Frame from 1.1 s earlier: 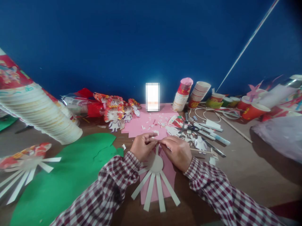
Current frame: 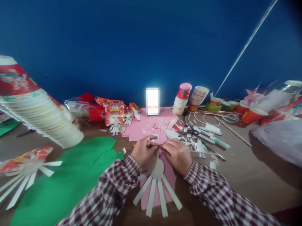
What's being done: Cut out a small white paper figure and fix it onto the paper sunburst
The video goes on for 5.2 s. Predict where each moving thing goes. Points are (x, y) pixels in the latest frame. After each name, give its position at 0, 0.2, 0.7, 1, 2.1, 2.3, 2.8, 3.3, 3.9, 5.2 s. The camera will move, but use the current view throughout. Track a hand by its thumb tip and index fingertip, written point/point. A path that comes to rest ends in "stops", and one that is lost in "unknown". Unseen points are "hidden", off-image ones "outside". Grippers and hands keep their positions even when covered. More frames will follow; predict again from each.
left hand: (158, 147)/(158, 137) (158, 147)/(159, 138) (158, 147)/(162, 145) (158, 147)/(162, 144) (156, 147)/(158, 146) (157, 147)/(159, 146) (157, 147)/(160, 147) (156, 148)/(158, 139) (158, 146)/(162, 147) (156, 149)/(158, 149)

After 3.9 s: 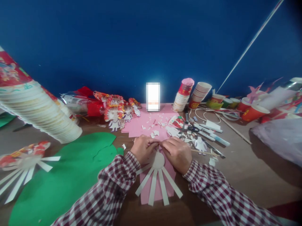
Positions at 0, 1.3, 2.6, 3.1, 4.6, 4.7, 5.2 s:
left hand: (158, 143)/(162, 144) (157, 146)/(158, 145) (158, 145)/(160, 145) (158, 146)/(157, 147) (157, 149)/(157, 148) stops

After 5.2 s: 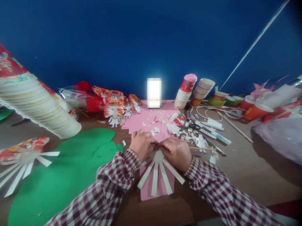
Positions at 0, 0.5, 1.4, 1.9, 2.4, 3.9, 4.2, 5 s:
thin wooden stick: (191, 148) (190, 146) (190, 145) (190, 146) (193, 150) (196, 151) (194, 152) hidden
left hand: (157, 146)/(158, 145) (156, 144)/(158, 147) (157, 152)/(155, 148) (157, 152)/(155, 149) (158, 150)/(156, 138) (149, 141)/(142, 135) (147, 140)/(144, 135) (142, 135)/(140, 132)
right hand: (161, 146)/(159, 147) (163, 146)/(161, 146) (162, 149)/(162, 151) (162, 149)/(161, 151) (162, 146)/(162, 146) (168, 141)/(167, 141) (166, 141)/(166, 141) (176, 143)/(170, 134)

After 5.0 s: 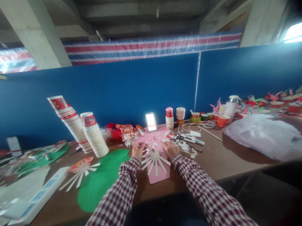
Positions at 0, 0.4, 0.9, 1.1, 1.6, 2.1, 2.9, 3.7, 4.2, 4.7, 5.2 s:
right hand: (164, 146)/(161, 142) (166, 147)/(162, 142) (165, 148)/(163, 145) (165, 148)/(163, 146) stops

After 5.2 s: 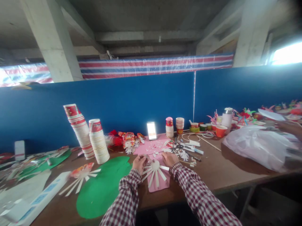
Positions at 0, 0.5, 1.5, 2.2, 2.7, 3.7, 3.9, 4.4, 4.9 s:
left hand: (147, 156)/(144, 156) (147, 156)/(144, 155) (147, 156)/(144, 156) (147, 155)/(145, 155) (153, 148)/(151, 148) (153, 149)/(153, 150) stops
right hand: (163, 155)/(163, 155) (164, 156)/(162, 155) (163, 156)/(163, 156) (163, 155)/(162, 156) (160, 145)/(157, 144) (156, 149)/(153, 147) stops

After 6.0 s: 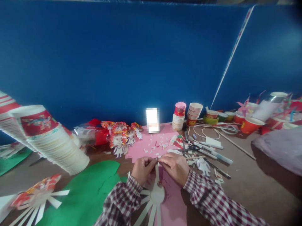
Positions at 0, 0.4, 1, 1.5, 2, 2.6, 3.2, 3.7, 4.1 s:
white paper sunburst: (158, 195) (158, 194) (158, 194) (158, 193) (157, 192) (157, 190) stops
thin wooden stick: (188, 159) (188, 159) (189, 163) (189, 162) (189, 162) (191, 166) (190, 165) stops
left hand: (157, 159)/(157, 165) (157, 160)/(157, 164) (158, 161)/(159, 163) (157, 159)/(158, 165) (158, 161)/(159, 162) (158, 163)/(157, 159) (157, 166)/(157, 157) (157, 161)/(156, 158) (158, 163)/(156, 158)

